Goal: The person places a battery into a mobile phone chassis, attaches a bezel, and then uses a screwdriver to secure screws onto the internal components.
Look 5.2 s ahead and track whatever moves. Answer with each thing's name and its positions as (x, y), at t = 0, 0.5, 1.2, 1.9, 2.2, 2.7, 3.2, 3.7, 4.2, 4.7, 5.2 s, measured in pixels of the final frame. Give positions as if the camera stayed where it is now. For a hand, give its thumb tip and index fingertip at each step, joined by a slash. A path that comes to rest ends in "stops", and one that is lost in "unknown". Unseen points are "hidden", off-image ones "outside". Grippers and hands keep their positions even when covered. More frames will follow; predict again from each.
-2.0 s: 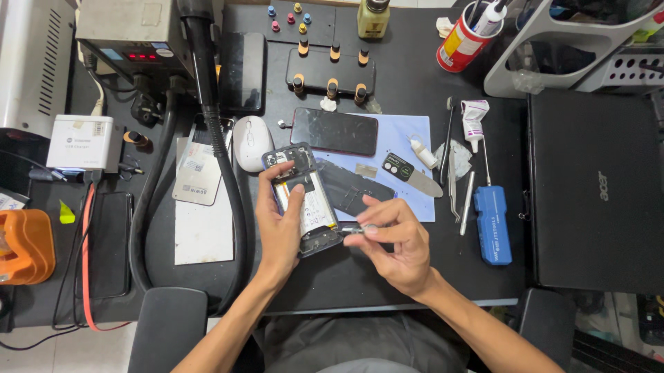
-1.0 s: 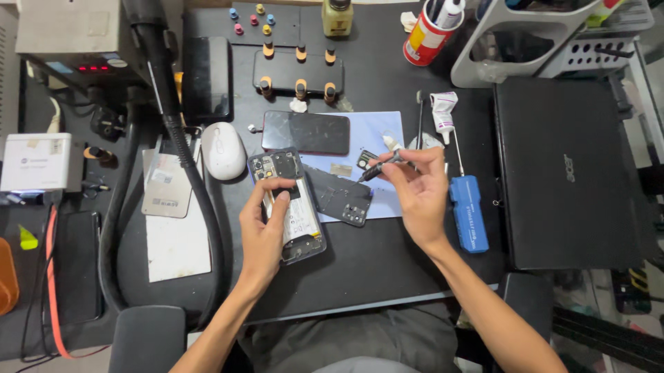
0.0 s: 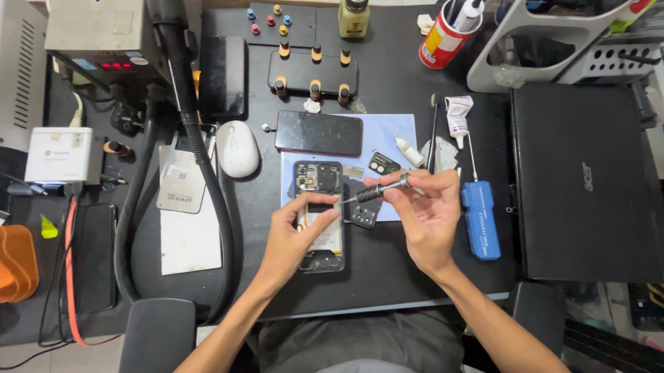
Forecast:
opened phone chassis with battery: (319, 217) (319, 217) (311, 202) (304, 200) (307, 201) (306, 200) (293, 190) (293, 194) (310, 207) (319, 213) (319, 213)
precision screwdriver with silver cap: (376, 191) (375, 195) (347, 242) (334, 248) (335, 250) (330, 248) (356, 193) (364, 182) (370, 177) (374, 187) (373, 199)
left hand: (333, 216)/(335, 205) (334, 215)/(337, 211) (301, 195)/(302, 167) (259, 180)/(324, 181) (265, 181)/(329, 187) (263, 180)/(327, 184) (248, 174)/(309, 173) (298, 188)/(288, 161) (316, 205)/(286, 155) (333, 217)/(341, 209) (330, 216)/(333, 213)
right hand: (391, 195)/(413, 182) (388, 200)/(411, 189) (356, 251)/(374, 238) (340, 254)/(353, 245) (334, 268)/(356, 251) (334, 255)/(356, 245) (368, 202)/(392, 189) (370, 183)/(381, 174) (379, 178)/(393, 169) (392, 181)/(416, 168) (384, 206)/(411, 195)

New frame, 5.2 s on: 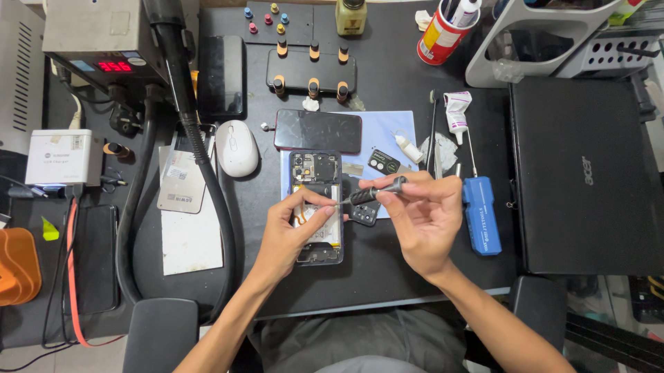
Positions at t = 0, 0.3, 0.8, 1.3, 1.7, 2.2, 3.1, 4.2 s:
opened phone chassis with battery: (316, 207) (316, 207) (317, 202) (307, 200) (305, 201) (304, 201) (302, 200) (298, 200)
precision screwdriver with silver cap: (371, 193) (365, 199) (360, 209) (332, 240) (326, 237) (326, 234) (324, 235) (338, 216)
left hand: (330, 211)/(332, 208) (331, 212)/(332, 209) (287, 180)/(298, 149) (263, 174)/(280, 145) (269, 174)/(278, 148) (306, 195)/(273, 147) (303, 194)/(275, 149) (300, 193)/(277, 152)
right hand: (383, 199)/(409, 188) (372, 210)/(397, 202) (369, 219)/(387, 208) (336, 248)/(344, 237) (328, 253)/(338, 239) (328, 246)/(339, 233) (327, 248)/(334, 235) (348, 220)/(362, 204)

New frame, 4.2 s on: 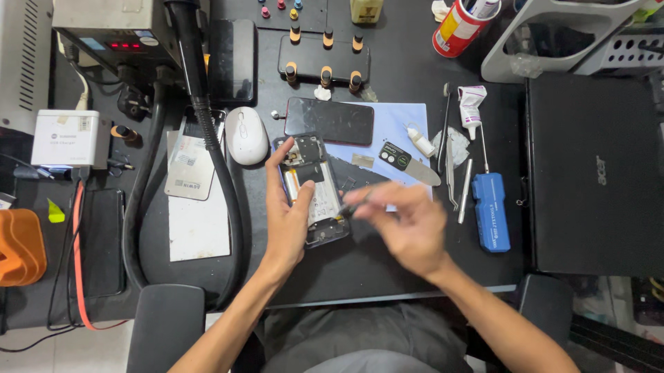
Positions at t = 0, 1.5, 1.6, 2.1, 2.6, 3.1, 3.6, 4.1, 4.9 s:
opened phone chassis with battery: (311, 191) (330, 205) (330, 205) (330, 205) (348, 218) (353, 222) (352, 223) (355, 225) (350, 222)
precision screwdriver with silver cap: (353, 208) (388, 179) (389, 181) (383, 192) (417, 174) stops
left hand: (313, 184)/(291, 140) (346, 206)/(348, 203) (347, 206)/(346, 204) (348, 210)/(346, 209) (348, 212)/(319, 158) (354, 218)/(342, 179) stops
right hand: (362, 214)/(379, 197) (401, 180)/(422, 164) (403, 183)/(424, 167) (390, 199)/(415, 184) (423, 183)/(445, 173) (421, 180)/(441, 171) (412, 183)/(432, 176) (404, 181)/(432, 172) (405, 174)/(434, 168)

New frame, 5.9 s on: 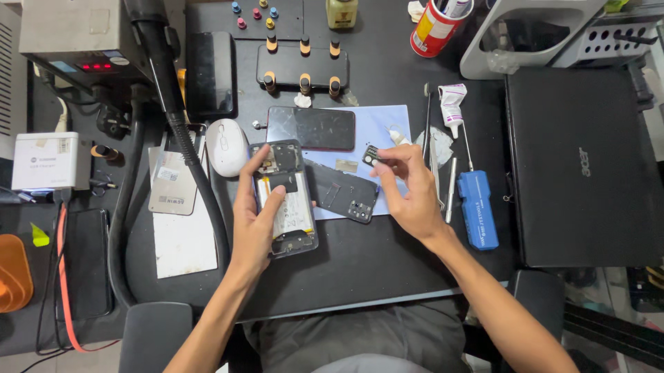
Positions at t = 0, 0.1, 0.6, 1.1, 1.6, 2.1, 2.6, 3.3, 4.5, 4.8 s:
opened phone chassis with battery: (284, 199) (285, 200) (286, 202) (287, 202) (299, 207) (315, 217) (315, 217) (327, 227) (350, 258) (349, 258)
precision screwdriver with silver cap: (382, 166) (382, 178) (387, 200) (385, 185) (383, 169) (385, 182) (372, 198) (375, 197) (387, 193) (384, 197)
left hand: (284, 188)/(268, 145) (286, 190)/(273, 150) (288, 194)/(275, 154) (289, 194)/(278, 154) (308, 201)/(301, 214) (329, 218)/(331, 206) (330, 220)/(336, 215) (335, 231)/(323, 183) (356, 247)/(359, 217) (356, 247)/(360, 216)
right hand: (380, 168)/(381, 155) (377, 183)/(371, 166) (380, 201)/(363, 184) (384, 195)/(376, 174) (385, 173)/(385, 164) (390, 186)/(390, 174) (379, 202)/(377, 191) (378, 205)/(378, 184) (374, 202)/(403, 191) (372, 205)/(395, 191)

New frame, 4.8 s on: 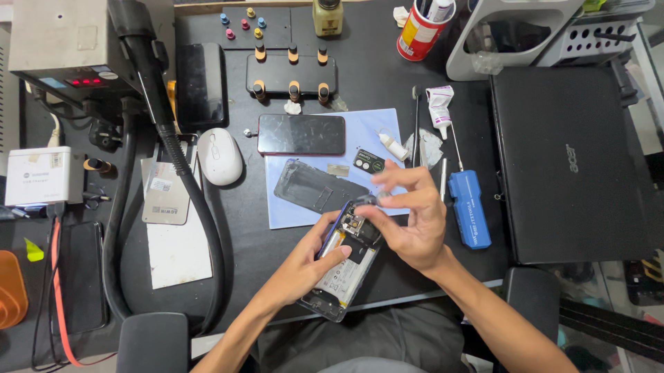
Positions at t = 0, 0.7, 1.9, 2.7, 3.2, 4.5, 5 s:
opened phone chassis with battery: (343, 261) (286, 210) (315, 231) stops
precision screwdriver with silver cap: (375, 199) (370, 171) (360, 197) (361, 200) (361, 200) (359, 203) (360, 207)
left hand: (349, 250)/(353, 219) (285, 199)/(262, 160) (328, 228)/(326, 225) (326, 226)/(328, 228) (327, 227)/(331, 230) (332, 233)/(332, 236) (334, 236)/(332, 239)
right hand: (363, 207)/(384, 193) (379, 169)/(392, 157) (373, 195)/(395, 182) (375, 201)/(396, 186) (373, 197)/(397, 184) (375, 201)/(392, 186) (369, 206)/(385, 191)

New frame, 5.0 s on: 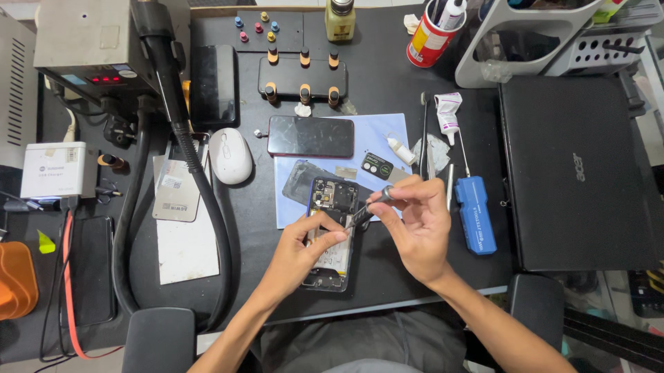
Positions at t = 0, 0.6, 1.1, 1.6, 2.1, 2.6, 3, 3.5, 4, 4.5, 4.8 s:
opened phone chassis with battery: (330, 234) (334, 235) (334, 236) (331, 231) (315, 223) (314, 222) (314, 222) (314, 222) (337, 238) (348, 258) (347, 258)
precision screwdriver with silver cap: (369, 208) (372, 203) (373, 208) (372, 201) (370, 183) (379, 176) (368, 196) (369, 198) (375, 199) (360, 213) (358, 213)
left hand: (342, 237)/(339, 240) (335, 230)/(312, 173) (336, 230)/(317, 175) (332, 228)/(316, 176) (315, 215)/(298, 170) (319, 212)/(318, 215) (337, 228)/(333, 218) (332, 225)/(331, 224) (342, 235)/(317, 182) (347, 238)/(346, 207) (349, 239)/(349, 208)
right hand: (378, 208)/(395, 193) (385, 208)/(392, 200) (366, 220)/(389, 204) (367, 205)/(385, 198) (379, 190)/(390, 180) (392, 178)/(410, 169) (387, 189)/(407, 177) (382, 197)/(404, 186) (385, 208)/(399, 196) (366, 221)/(372, 211) (364, 221)/(370, 212)

